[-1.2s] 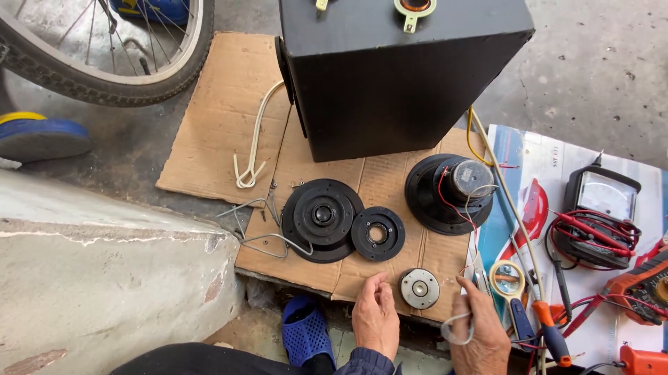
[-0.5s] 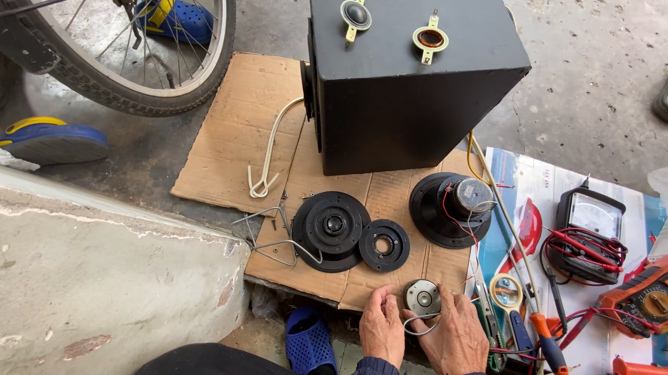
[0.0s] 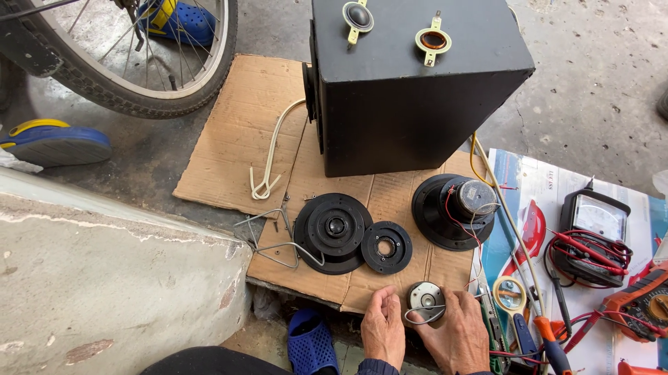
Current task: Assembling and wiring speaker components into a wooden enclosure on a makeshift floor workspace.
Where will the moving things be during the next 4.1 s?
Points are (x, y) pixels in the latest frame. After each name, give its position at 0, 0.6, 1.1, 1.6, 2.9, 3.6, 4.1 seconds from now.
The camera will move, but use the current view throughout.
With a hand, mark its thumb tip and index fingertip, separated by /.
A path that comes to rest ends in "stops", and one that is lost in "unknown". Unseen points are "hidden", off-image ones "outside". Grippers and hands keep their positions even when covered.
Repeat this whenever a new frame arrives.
round silver speaker magnet: (426, 301) (430, 363) outside outside outside outside outside
short looped grey wire: (423, 311) (431, 374) outside outside outside hidden hidden
left hand: (394, 299)/(395, 293) (404, 328)/(441, 329) outside (343, 363)/outside outside outside outside
right hand: (408, 316)/(443, 291) outside/(451, 341) outside outside outside outside outside

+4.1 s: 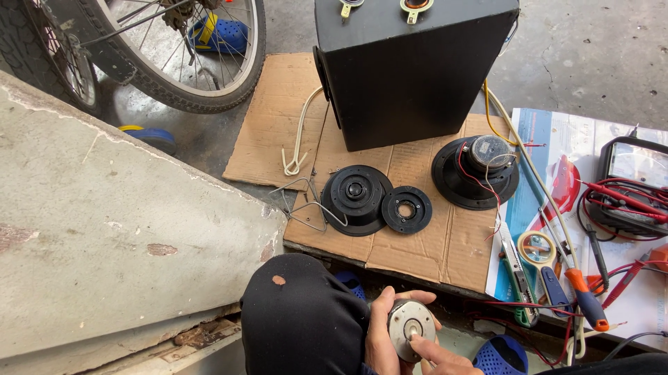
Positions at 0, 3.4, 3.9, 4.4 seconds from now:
round silver speaker magnet: (412, 330) (473, 372) (472, 370) (464, 368)
left hand: (383, 292)/(430, 297) (472, 326)/(524, 370) (468, 325)/(511, 369) (459, 325)/(505, 362)

